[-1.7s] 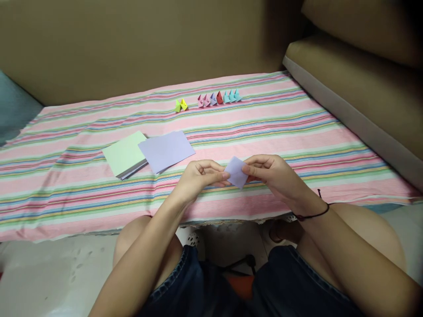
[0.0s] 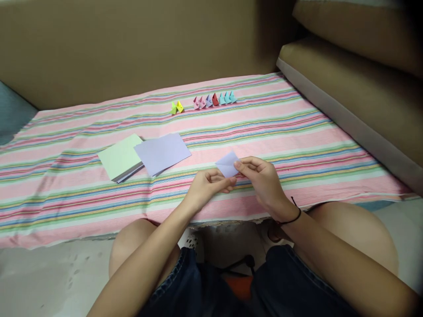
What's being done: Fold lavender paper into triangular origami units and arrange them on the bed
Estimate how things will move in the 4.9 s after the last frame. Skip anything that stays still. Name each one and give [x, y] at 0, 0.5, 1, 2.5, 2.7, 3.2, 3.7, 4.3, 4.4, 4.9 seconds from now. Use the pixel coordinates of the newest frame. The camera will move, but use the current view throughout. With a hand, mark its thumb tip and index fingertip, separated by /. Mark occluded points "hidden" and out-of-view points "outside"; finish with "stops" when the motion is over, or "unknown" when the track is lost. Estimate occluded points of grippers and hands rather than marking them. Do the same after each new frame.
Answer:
small folded lavender origami paper: [227, 166] [231, 169] [225, 184] [234, 186] [236, 181] [233, 178] [231, 182] [232, 178] [230, 180] [229, 186]
left hand: [237, 180]/[233, 181] [234, 189]/[231, 176] [229, 175]/[223, 178] [230, 193]/[229, 185] [231, 187]/[228, 185] [227, 184]/[225, 184] [227, 175]/[224, 183] [231, 175]/[230, 176] [231, 175]/[230, 177] [228, 173]/[227, 179]
right hand: [234, 163]/[235, 165] [237, 165]/[238, 165] [226, 178]/[227, 180] [234, 180]/[236, 180] [237, 175]/[237, 176] [234, 170]/[234, 174] [236, 167]/[233, 169] [234, 172]/[232, 159] [233, 173]/[231, 159] [229, 178]/[227, 172]

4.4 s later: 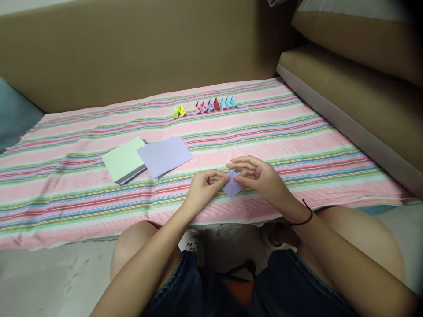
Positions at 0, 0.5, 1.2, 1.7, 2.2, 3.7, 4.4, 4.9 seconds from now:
small folded lavender origami paper: [232, 183] [231, 189] [227, 178] [226, 177] [226, 176] [233, 176] [225, 179] [226, 180]
left hand: [233, 178]/[231, 180] [230, 176]/[229, 182] [226, 173]/[221, 168] [224, 174]/[224, 171] [235, 184]/[229, 171] [225, 171]/[227, 181] [223, 171]/[212, 167] [224, 172]/[223, 169]
right hand: [235, 176]/[233, 162] [231, 180]/[229, 174] [227, 183]/[224, 184] [233, 181]/[233, 177] [237, 179]/[234, 174] [239, 177]/[240, 177] [234, 182]/[231, 178] [234, 194]/[230, 166]

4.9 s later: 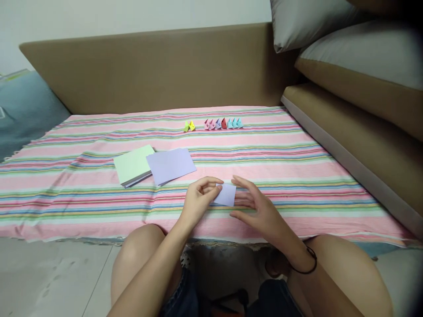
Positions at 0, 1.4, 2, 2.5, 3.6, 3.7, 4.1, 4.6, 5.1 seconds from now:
small folded lavender origami paper: [225, 195] [239, 195] [242, 196] [245, 190] [243, 199] [243, 197] [244, 198] [244, 204] [247, 207]
left hand: [225, 188]/[224, 184] [234, 195]/[228, 184] [236, 195]/[233, 194] [234, 190]/[234, 193] [241, 203]/[236, 190] [242, 203]/[237, 190] [239, 198]/[233, 195] [240, 199]/[233, 200] [241, 204]/[232, 205]
right hand: [232, 210]/[231, 182] [239, 200]/[239, 188] [240, 198]/[238, 196] [246, 194]/[240, 192] [242, 193]/[241, 189] [243, 192]/[243, 188] [243, 193]/[244, 185] [243, 197]/[244, 195] [244, 198]/[245, 194]

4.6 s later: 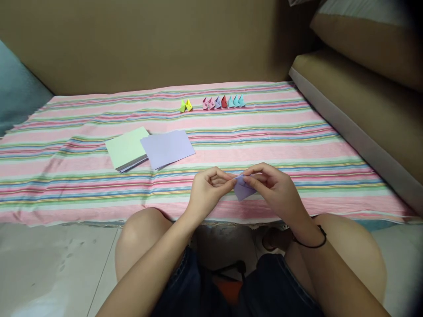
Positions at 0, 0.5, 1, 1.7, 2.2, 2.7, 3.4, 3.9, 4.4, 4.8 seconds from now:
small folded lavender origami paper: [245, 186] [248, 189] [248, 187] [244, 183] [241, 182] [240, 183] [241, 183] [243, 184] [244, 184] [246, 172]
left hand: [241, 181]/[233, 182] [242, 186]/[233, 187] [241, 186]/[231, 187] [241, 180]/[235, 175] [237, 180]/[232, 173] [234, 174]/[232, 174] [234, 175]/[228, 174] [236, 177]/[230, 175] [235, 176]/[229, 175] [239, 178]/[232, 170]
right hand: [245, 178]/[245, 177] [246, 180]/[246, 175] [246, 179]/[249, 173] [245, 176]/[250, 166] [240, 179]/[243, 168] [242, 178]/[243, 168] [241, 175]/[243, 178] [247, 171]/[249, 182] [249, 169]/[250, 181] [247, 172]/[248, 166]

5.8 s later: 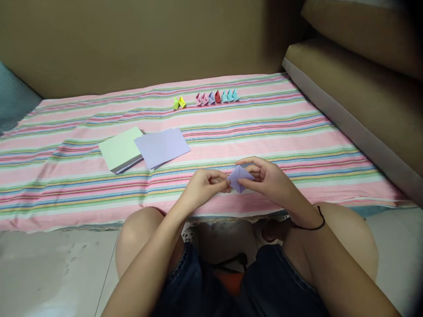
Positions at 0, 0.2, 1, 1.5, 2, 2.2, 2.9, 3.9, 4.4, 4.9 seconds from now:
small folded lavender origami paper: [240, 178] [240, 177] [235, 170] [229, 170] [229, 172] [228, 171] [229, 179] [229, 180] stops
left hand: [233, 183]/[237, 184] [233, 181]/[236, 182] [222, 163]/[227, 172] [225, 170]/[225, 166] [234, 179]/[230, 166] [237, 179]/[228, 165] [233, 173]/[230, 167] [229, 169]/[228, 171] stops
right hand: [239, 181]/[236, 165] [237, 181]/[236, 165] [242, 169]/[239, 166] [237, 177]/[230, 168] [241, 172]/[238, 171] [240, 173]/[239, 172] [236, 176]/[239, 175] [229, 177]/[233, 179] [228, 178]/[228, 181] [233, 174]/[233, 179]

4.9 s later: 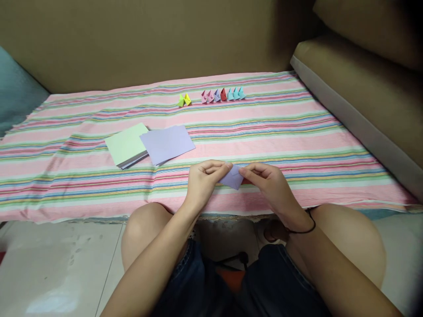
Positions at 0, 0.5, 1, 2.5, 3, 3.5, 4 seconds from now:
small folded lavender origami paper: [232, 177] [232, 177] [235, 178] [233, 177] [230, 173] [236, 169] [240, 167]
left hand: [233, 165]/[231, 167] [233, 165]/[230, 167] [235, 167]/[233, 169] [232, 165]/[230, 168] [239, 173]/[232, 168] [230, 165]/[228, 161] [234, 169]/[233, 171]
right hand: [239, 171]/[239, 177] [240, 171]/[237, 176] [236, 177]/[235, 179] [245, 171]/[235, 175] [241, 170]/[239, 176] [248, 169]/[242, 165] [248, 166]/[245, 165]

